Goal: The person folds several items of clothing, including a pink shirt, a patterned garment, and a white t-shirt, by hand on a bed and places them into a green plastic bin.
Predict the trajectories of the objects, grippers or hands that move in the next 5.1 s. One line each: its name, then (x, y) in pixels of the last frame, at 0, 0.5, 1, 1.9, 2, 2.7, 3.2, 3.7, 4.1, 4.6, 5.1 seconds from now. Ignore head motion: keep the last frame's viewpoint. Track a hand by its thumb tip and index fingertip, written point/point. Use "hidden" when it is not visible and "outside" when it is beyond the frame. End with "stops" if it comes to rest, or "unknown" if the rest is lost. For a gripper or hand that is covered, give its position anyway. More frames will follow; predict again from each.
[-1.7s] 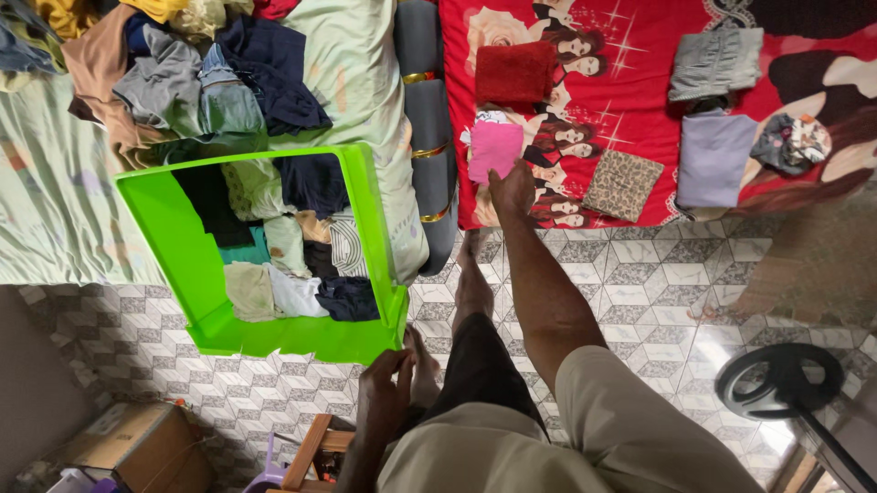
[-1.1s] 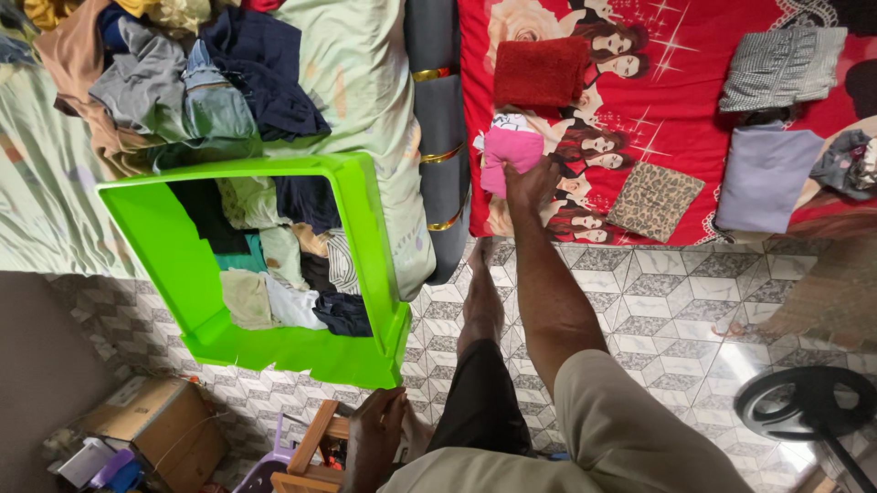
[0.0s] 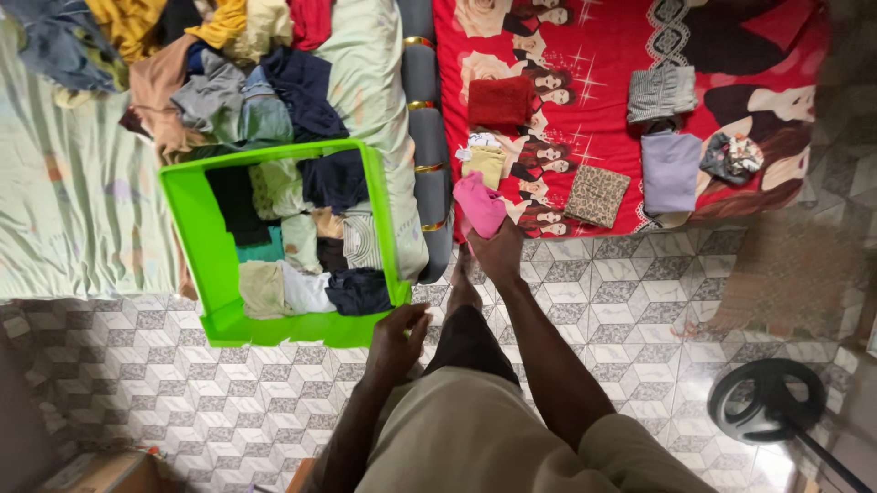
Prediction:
pink shirt: (480, 204) (330, 379) outside outside outside outside outside outside outside outside outside
left hand: (428, 320)/(426, 307) (350, 396)/(346, 338) outside/(166, 481) outside/(32, 475) outside/(27, 467) outside outside outside outside outside outside
right hand: (469, 226)/(488, 210) (344, 375)/(366, 330) outside/(171, 492) (24, 470)/(37, 447) (16, 460)/(20, 440) outside outside outside outside outside outside

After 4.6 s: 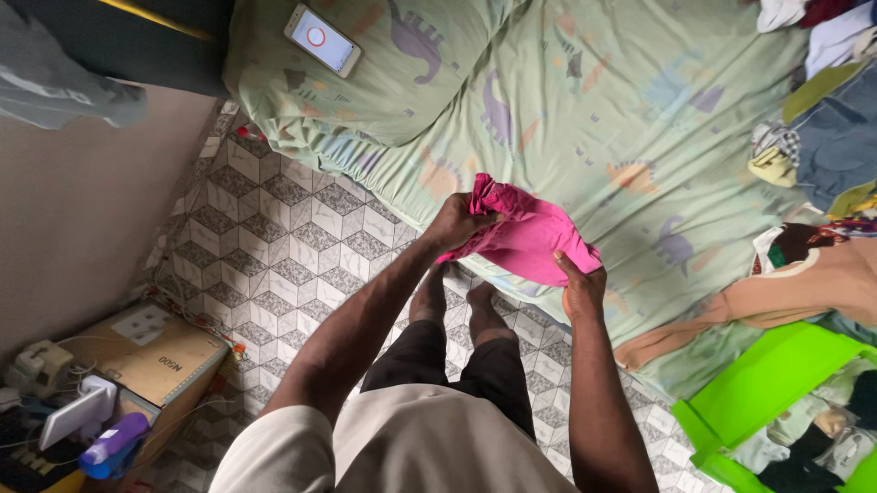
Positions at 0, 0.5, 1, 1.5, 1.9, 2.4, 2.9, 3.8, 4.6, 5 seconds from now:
pink shirt: (526, 234) (514, 198) (517, 187) (515, 191) (518, 190) (517, 185) (508, 202) (502, 219) (507, 213) (513, 208)
left hand: (499, 218)/(495, 216) (493, 182)/(490, 179) (488, 167)/(485, 162) (475, 164)/(464, 166) (483, 165)/(473, 142) (493, 165)/(491, 164) (461, 239)/(466, 232) (448, 259)/(455, 247) (455, 221)/(459, 207) (461, 201)/(476, 184)
right hand: (557, 257)/(571, 239) (558, 214)/(564, 207) (564, 212)/(568, 214) (566, 222)/(571, 222) (569, 226)/(579, 223) (558, 208)/(563, 201) (548, 263)/(552, 255) (532, 283)/(533, 276) (542, 258)/(551, 254) (568, 225)/(577, 221)

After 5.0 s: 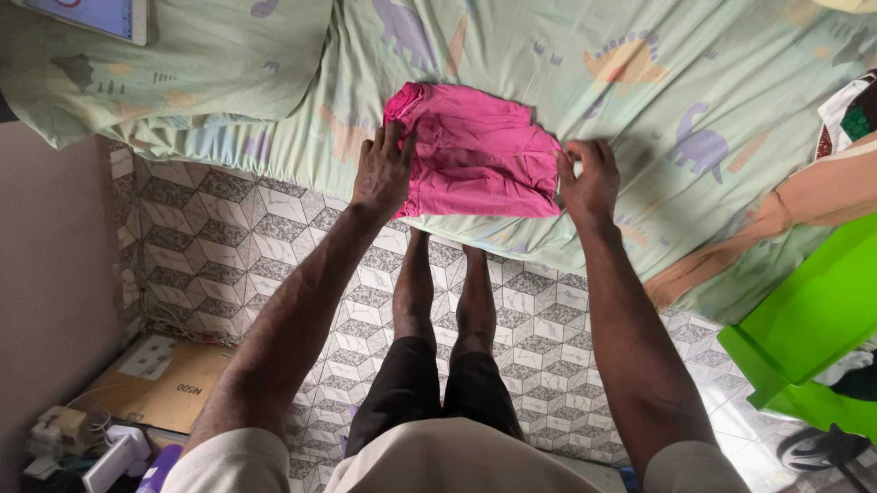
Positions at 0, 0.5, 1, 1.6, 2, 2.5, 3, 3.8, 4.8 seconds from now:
pink shirt: (473, 152) (477, 153) (479, 171) (470, 179) (466, 178) (474, 189) (484, 190) (472, 187) (514, 191)
left hand: (399, 161)/(411, 131) (427, 101)/(436, 80) (422, 131)/(425, 125) (413, 200)/(416, 186) (431, 207)/(425, 196) (446, 188)/(442, 149) (455, 197)/(431, 151) (411, 193)/(376, 186) (464, 184)/(449, 172)
right hand: (557, 153)/(569, 146) (539, 146)/(546, 131) (545, 150)/(551, 141) (552, 168)/(550, 158) (526, 160)/(532, 146) (450, 187)/(463, 148) (526, 200)/(556, 157) (527, 184)/(578, 170) (566, 194)/(570, 189)

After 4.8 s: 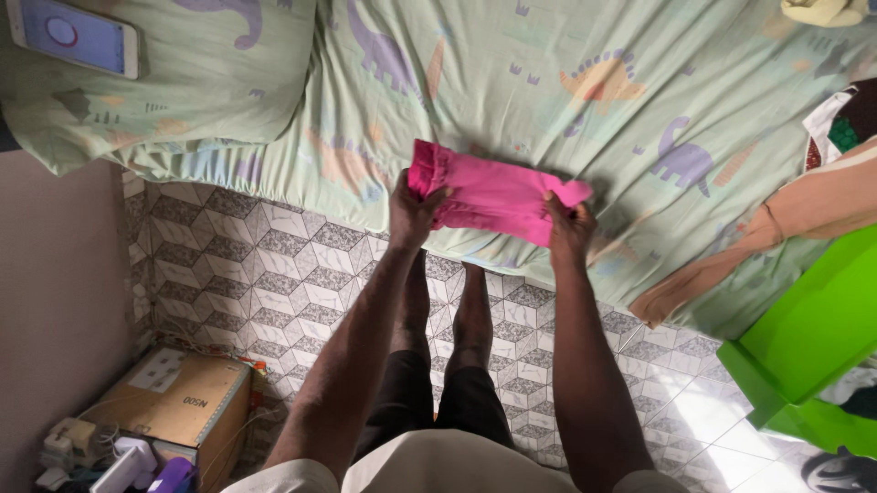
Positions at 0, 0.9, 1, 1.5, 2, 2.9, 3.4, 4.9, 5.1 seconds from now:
pink shirt: (496, 194) (503, 178) (503, 178) (506, 175) (501, 178) (503, 181) (493, 198) (383, 316) (429, 375)
left hand: (446, 188)/(432, 178) (471, 158)/(473, 177) (477, 163)/(473, 175) (504, 193)/(511, 158) (494, 195)/(497, 157) (498, 196)/(455, 159) (475, 184)/(456, 158) (302, 237)/(337, 297) (346, 282)/(382, 338)
right hand: (548, 196)/(552, 191) (455, 203)/(470, 176) (453, 210)/(464, 185) (513, 185)/(524, 158) (500, 191)/(524, 158) (518, 189)/(553, 180) (503, 201)/(510, 191) (433, 289)/(437, 290) (508, 354)/(492, 348)

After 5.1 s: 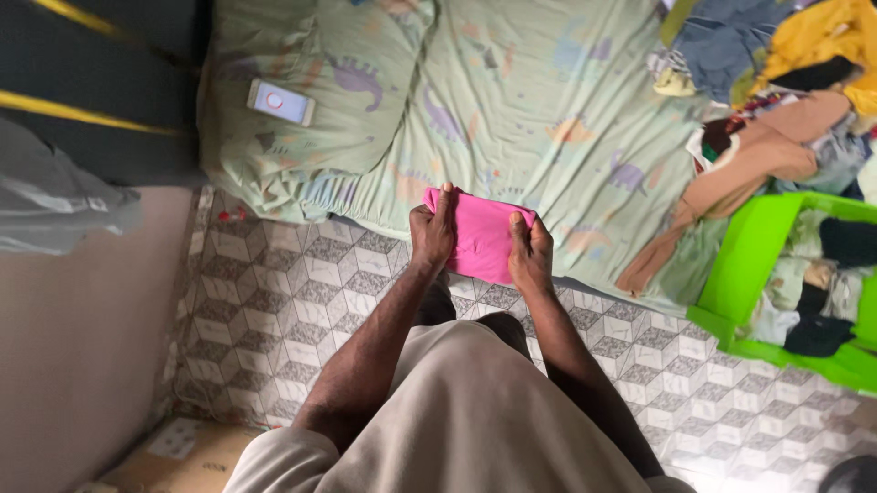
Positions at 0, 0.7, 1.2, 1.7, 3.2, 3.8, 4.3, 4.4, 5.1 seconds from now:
pink shirt: (480, 237) (549, 325) (587, 368) (628, 401) (769, 379) (801, 341) (774, 278) (767, 260) (745, 227)
left hand: (448, 188)/(458, 222) (549, 269)/(528, 296) (608, 319)/(570, 335) (649, 362)/(621, 361) (755, 365)/(754, 334) (795, 335)/(784, 306) (754, 263)/(746, 258) (744, 246)/(737, 240) (724, 216)/(714, 200)
right hand: (513, 216)/(506, 227) (594, 325)/(579, 322) (605, 378)/(604, 368) (645, 414)/(643, 406) (792, 386)/(787, 380) (815, 345)/(807, 333) (796, 286)/(795, 280) (794, 269)/(794, 261) (776, 227)/(781, 221)

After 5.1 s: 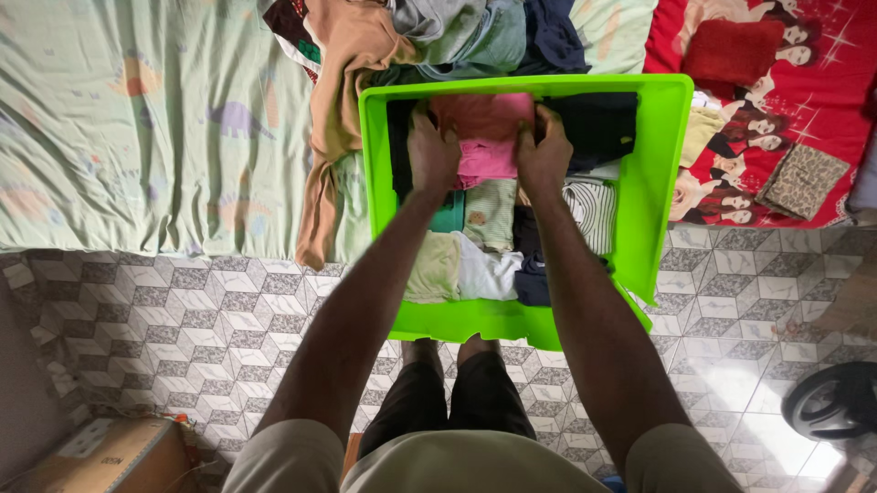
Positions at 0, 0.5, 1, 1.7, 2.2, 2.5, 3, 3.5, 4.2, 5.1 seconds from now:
pink shirt: (482, 136) (485, 137) (488, 137) (485, 134) (505, 130) stops
left hand: (451, 126)/(428, 105) (491, 171)/(470, 120) (488, 170)/(467, 121) (487, 173)/(465, 120) (489, 184)/(467, 125) (502, 295)/(499, 252) (599, 328)/(601, 315) (780, 351)/(773, 343) (817, 281)/(805, 276) (762, 265)/(755, 260)
right hand: (526, 122)/(540, 105) (489, 163)/(514, 121) (488, 161)/(514, 121) (489, 158)/(517, 116) (499, 192)/(523, 156) (524, 294)/(528, 280) (692, 361)/(694, 350) (836, 304)/(828, 296) (769, 214)/(756, 214) (814, 178)/(794, 181)

